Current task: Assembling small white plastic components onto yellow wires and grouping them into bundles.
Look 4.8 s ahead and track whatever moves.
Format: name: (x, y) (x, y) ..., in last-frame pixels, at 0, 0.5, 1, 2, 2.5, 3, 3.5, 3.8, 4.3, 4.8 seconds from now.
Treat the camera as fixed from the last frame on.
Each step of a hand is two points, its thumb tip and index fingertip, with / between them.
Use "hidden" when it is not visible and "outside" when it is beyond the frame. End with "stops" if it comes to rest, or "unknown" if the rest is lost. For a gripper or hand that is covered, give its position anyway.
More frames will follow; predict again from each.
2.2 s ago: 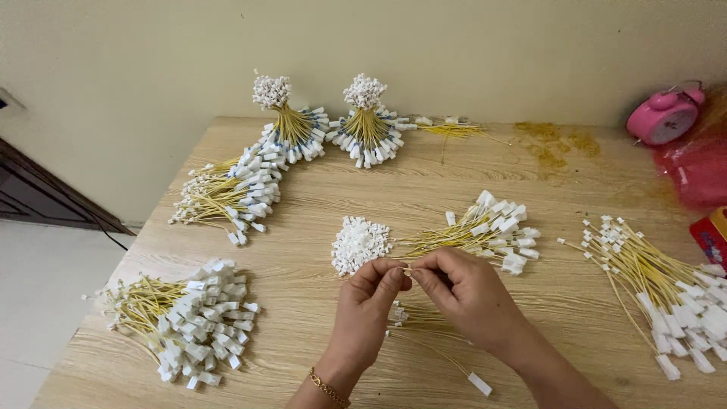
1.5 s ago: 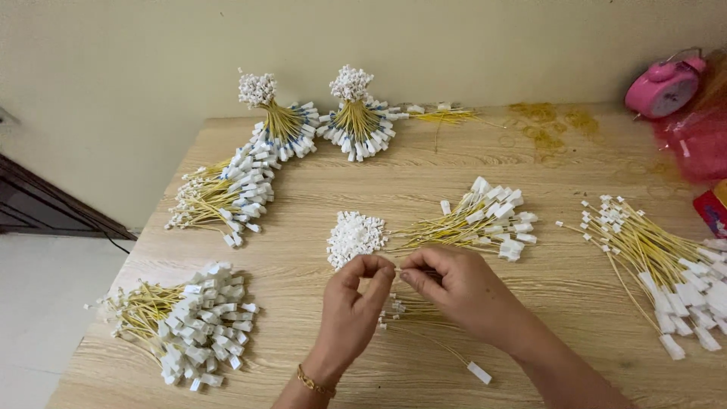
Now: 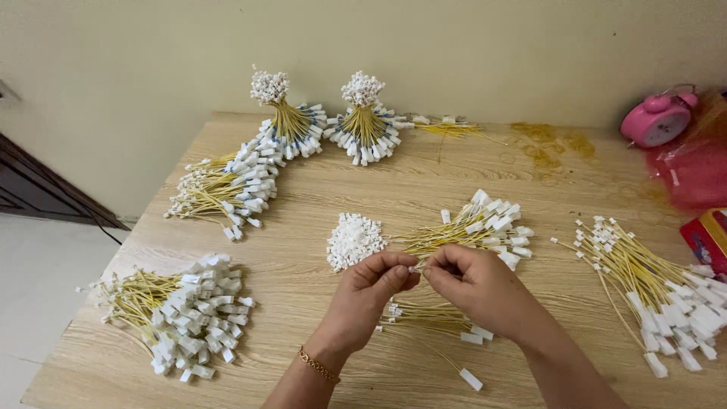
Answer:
yellow wire with white plug: (441, 270) (449, 276) (448, 279) (458, 307) hidden hidden hidden hidden hidden hidden
yellow wire with white plug: hidden hidden hidden (458, 255) (472, 277) (450, 265) (435, 270) (436, 272) (444, 267) (444, 268)
left hand: (402, 270)/(413, 262) (406, 274)/(415, 266) (411, 277)/(420, 270) (411, 292)/(408, 281) (464, 283)/(463, 274) (419, 276)/(419, 278) (407, 275)/(409, 272) (406, 275)/(404, 282) (367, 266)/(362, 260) (365, 257)/(363, 257)
right hand: (429, 274)/(429, 278) (427, 277)/(433, 279) (426, 279)/(429, 279) (491, 269)/(501, 265) (483, 286)/(487, 268) (455, 271)/(456, 252) (426, 271)/(426, 273) (421, 275)/(421, 276) (427, 268)/(430, 271) (425, 270)/(426, 272)

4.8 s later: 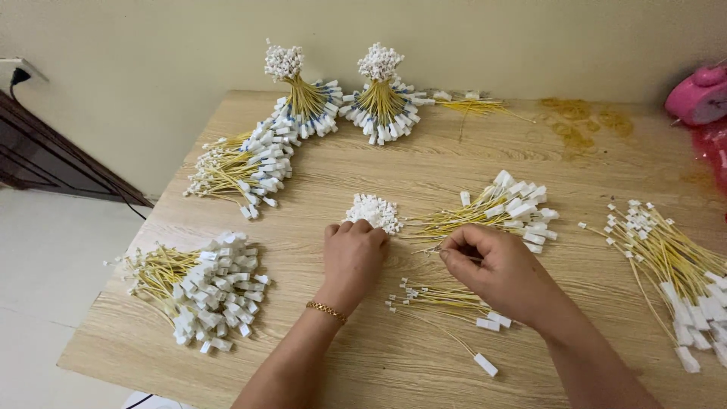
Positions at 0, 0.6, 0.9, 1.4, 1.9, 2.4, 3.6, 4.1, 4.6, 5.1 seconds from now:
yellow wire with white plug: (466, 256) (461, 258) (463, 257) (467, 258) (467, 258) (464, 258) (467, 263) (460, 268) (463, 297) hidden
yellow wire with white plug: hidden hidden hidden hidden hidden hidden hidden hidden (482, 240) (520, 264)
small white plastic connector: hidden hidden (413, 247) (428, 255) (428, 251) (433, 254) (433, 256) hidden hidden hidden
left hand: (382, 242)/(380, 243) (394, 251)/(389, 247) (407, 243)/(410, 245) (417, 253)/(427, 250) (420, 253)/(430, 254) (423, 250)/(432, 256) (423, 258)/(431, 252) (422, 264)/(429, 259) (423, 275)/(425, 266) (506, 271)/(506, 233)
right hand: (445, 258)/(446, 260) (442, 262)/(442, 262) (447, 258)/(446, 260) (449, 257)/(452, 264) (441, 258)/(442, 258) (446, 255)/(449, 257) (447, 259)/(451, 266) (442, 261)/(444, 263) (519, 255)/(526, 250) (529, 274)/(537, 257)

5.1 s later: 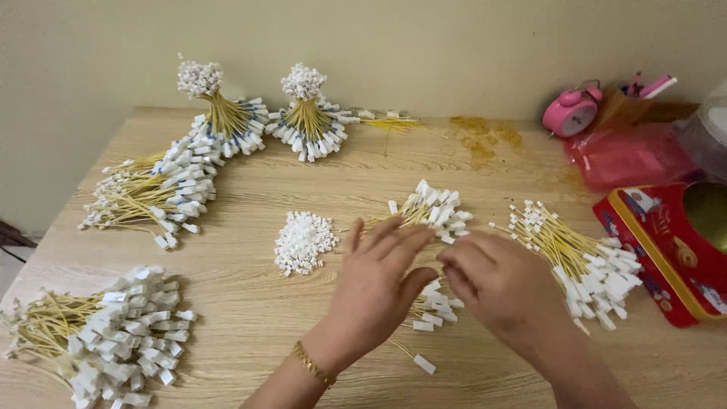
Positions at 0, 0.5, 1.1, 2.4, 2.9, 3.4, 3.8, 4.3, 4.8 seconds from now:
yellow wire with white plug: (441, 261) (420, 259) (395, 299) (390, 293) (404, 283) (396, 291) (395, 295) (396, 296) (388, 298)
left hand: (428, 269)/(426, 235) (371, 277)/(372, 275) (361, 301)/(372, 296) (327, 287)/(330, 286) (323, 271)/(317, 268) (350, 295)/(354, 286) (352, 298)/(357, 290) (354, 302)/(359, 294) (354, 303)/(358, 297)
right hand: (448, 270)/(454, 254) (460, 261)/(461, 245) (392, 304)/(391, 301) (373, 302)/(374, 302) (388, 286)/(388, 287) (381, 293)/(382, 296) (379, 299)/(380, 298) (378, 300)/(383, 303) (367, 301)/(372, 302)

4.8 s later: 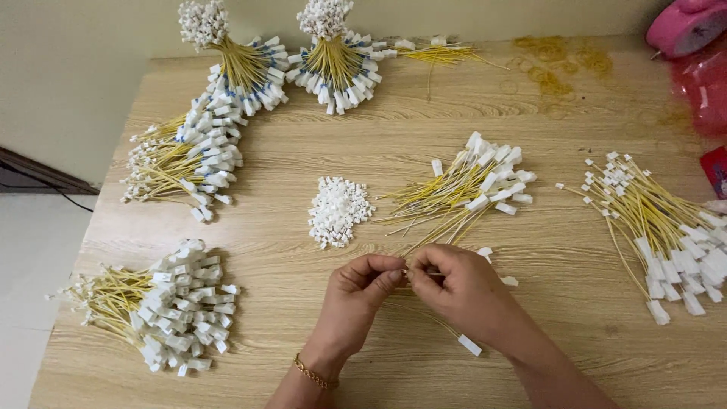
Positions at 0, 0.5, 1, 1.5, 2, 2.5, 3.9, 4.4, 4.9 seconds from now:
yellow wire with white plug: hidden hidden (465, 210) (468, 199) (463, 199) (460, 210) (437, 262) (417, 283) (417, 281)
left hand: (397, 275)/(400, 267) (391, 281)/(392, 264) (459, 234)/(444, 220) (469, 207)/(461, 187) (429, 199)/(427, 198) (406, 232)/(410, 231) (401, 268)/(404, 267) (386, 286)/(390, 286) (382, 273)/(389, 278)
right hand: (410, 277)/(416, 277) (502, 221)/(503, 213) (486, 208)/(485, 190) (491, 211)/(491, 188) (493, 199)/(502, 163) (520, 195)/(515, 178) (428, 266)/(430, 266) (411, 285)/(413, 283) (409, 281)/(411, 273)

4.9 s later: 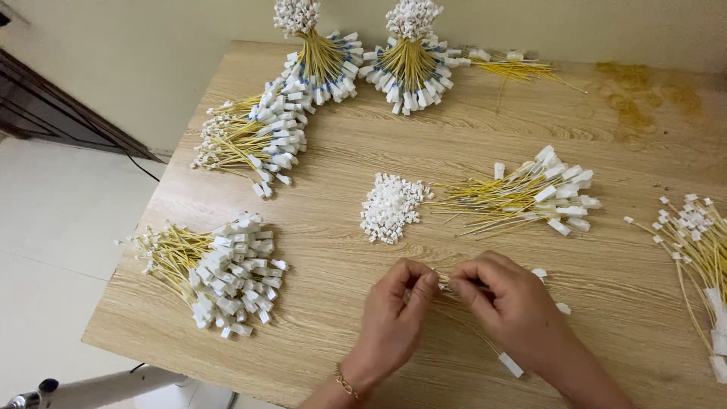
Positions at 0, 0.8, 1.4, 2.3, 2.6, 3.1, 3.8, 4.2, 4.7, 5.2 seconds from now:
yellow wire with white plug: (463, 287) (493, 262) (493, 263) (495, 258) (495, 257) (493, 264) (502, 273) (504, 277) (491, 280) (493, 288)
small white plastic connector: hidden hidden (422, 247) (461, 251) (464, 247) (455, 252) (460, 262) (462, 266) hidden hidden
left hand: (429, 274)/(433, 280) (385, 244)/(380, 234) (420, 248)/(415, 248) (458, 251)/(463, 255) (456, 247)/(465, 254) (440, 246)/(456, 244) (451, 261)/(461, 251) (451, 263)/(457, 245) (453, 272)/(459, 251) (453, 273)/(454, 261)
right hand: (455, 286)/(458, 279) (477, 261)/(477, 264) (479, 262)/(477, 265) (479, 260)/(478, 259) (482, 257)/(476, 256) (485, 264)/(483, 264) (482, 269)/(485, 271) (480, 276)/(489, 274) (477, 274)/(483, 276) (567, 219)/(571, 201)

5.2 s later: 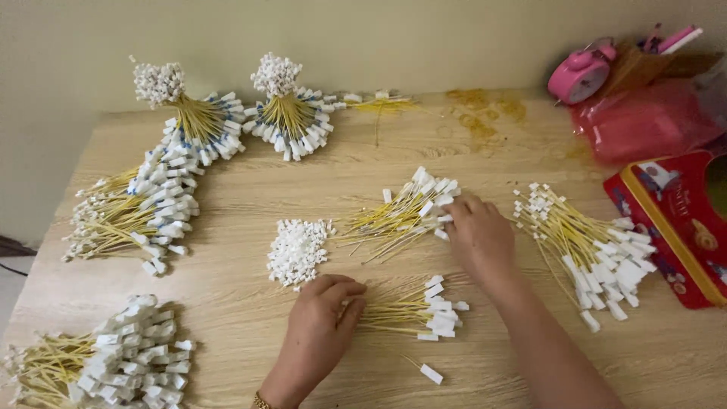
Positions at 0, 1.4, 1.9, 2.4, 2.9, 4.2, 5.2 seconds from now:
yellow wire with white plug: (409, 233) (374, 281) (378, 287) (384, 306) (396, 292) (395, 292) (393, 306)
left hand: (360, 301)/(359, 289) (353, 284)/(361, 285) (351, 289)/(360, 282) (347, 312)/(345, 315) (320, 274)/(320, 264) (348, 285)/(361, 280) (347, 295)/(344, 284)
right hand: (449, 224)/(448, 208) (370, 289)/(372, 279) (374, 291)/(370, 291) (369, 313)/(368, 307) (377, 299)/(379, 301) (377, 297)/(382, 295) (442, 232)/(442, 221)

